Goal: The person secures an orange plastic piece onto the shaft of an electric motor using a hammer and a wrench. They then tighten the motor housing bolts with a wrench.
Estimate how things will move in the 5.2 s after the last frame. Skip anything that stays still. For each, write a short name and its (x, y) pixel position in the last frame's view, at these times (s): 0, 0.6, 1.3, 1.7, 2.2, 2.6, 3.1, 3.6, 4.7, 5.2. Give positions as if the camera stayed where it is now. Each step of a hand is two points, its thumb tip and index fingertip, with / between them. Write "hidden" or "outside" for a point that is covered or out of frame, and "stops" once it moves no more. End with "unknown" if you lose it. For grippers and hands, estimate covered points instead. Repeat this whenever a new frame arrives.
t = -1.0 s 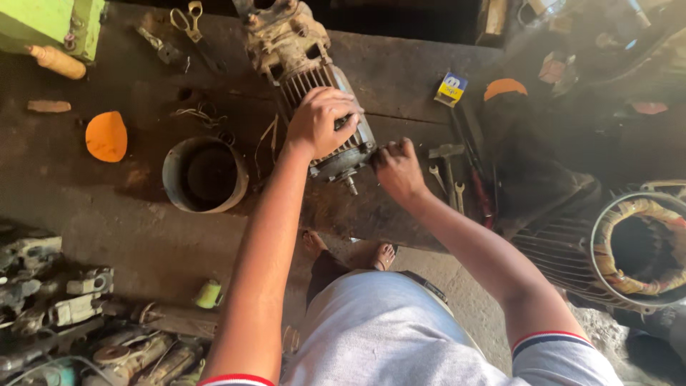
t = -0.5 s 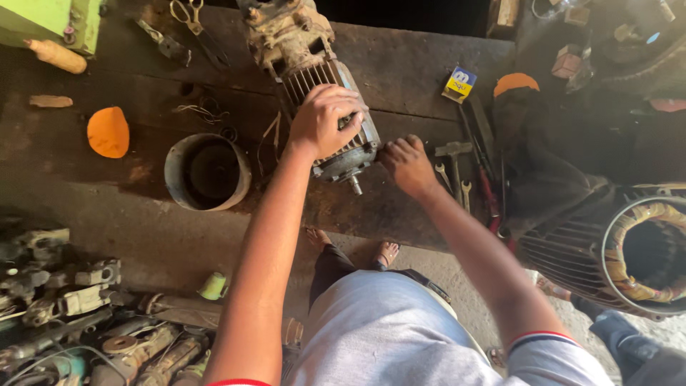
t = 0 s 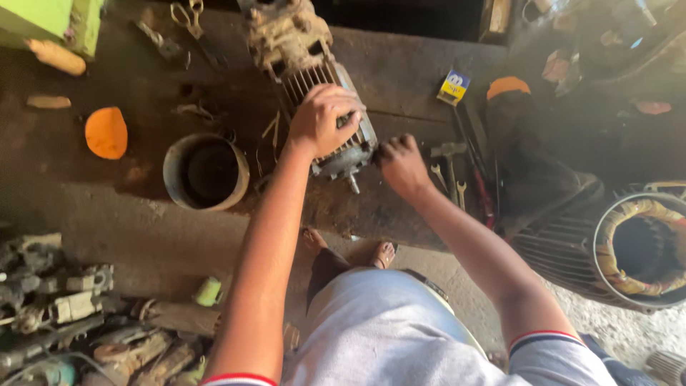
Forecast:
electric motor with pump housing: (311, 84) (309, 79) (315, 90) (311, 94) (309, 94) (311, 93) (309, 88) (313, 88) (296, 90) (293, 89)
left hand: (357, 113)/(358, 109) (357, 114)/(358, 110) (356, 121)/(356, 117) (352, 126)/(351, 122) (351, 126)/(352, 120) (352, 125)/(351, 120) (350, 123)/(350, 119) (351, 122)/(352, 118) (345, 120)/(346, 115) (345, 123)/(346, 117)
right hand: (379, 163)/(379, 161) (376, 162)/(378, 155) (381, 173)/(381, 166) (372, 173)/(372, 164) (368, 175)/(373, 164) (371, 174)/(371, 165) (373, 173)/(372, 166) (377, 170)/(374, 159) (368, 169)/(373, 155) (366, 171)/(372, 159)

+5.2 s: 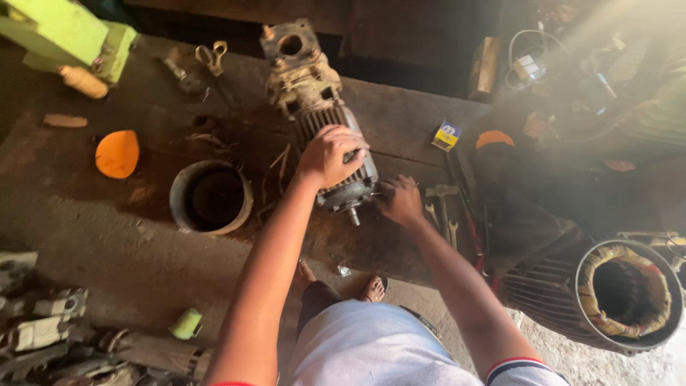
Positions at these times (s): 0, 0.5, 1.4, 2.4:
electric motor with pump housing: (319, 121) (313, 122) (325, 122) (318, 146)
small metal wrench: (382, 195) (388, 207) (365, 218) (400, 218)
left hand: (364, 154)/(364, 149) (358, 145)/(360, 142) (270, 55)/(279, 54) (371, 189)/(373, 159)
right hand: (373, 202)/(379, 192) (379, 210)/(389, 205) (355, 212)/(349, 224) (395, 227)/(396, 208)

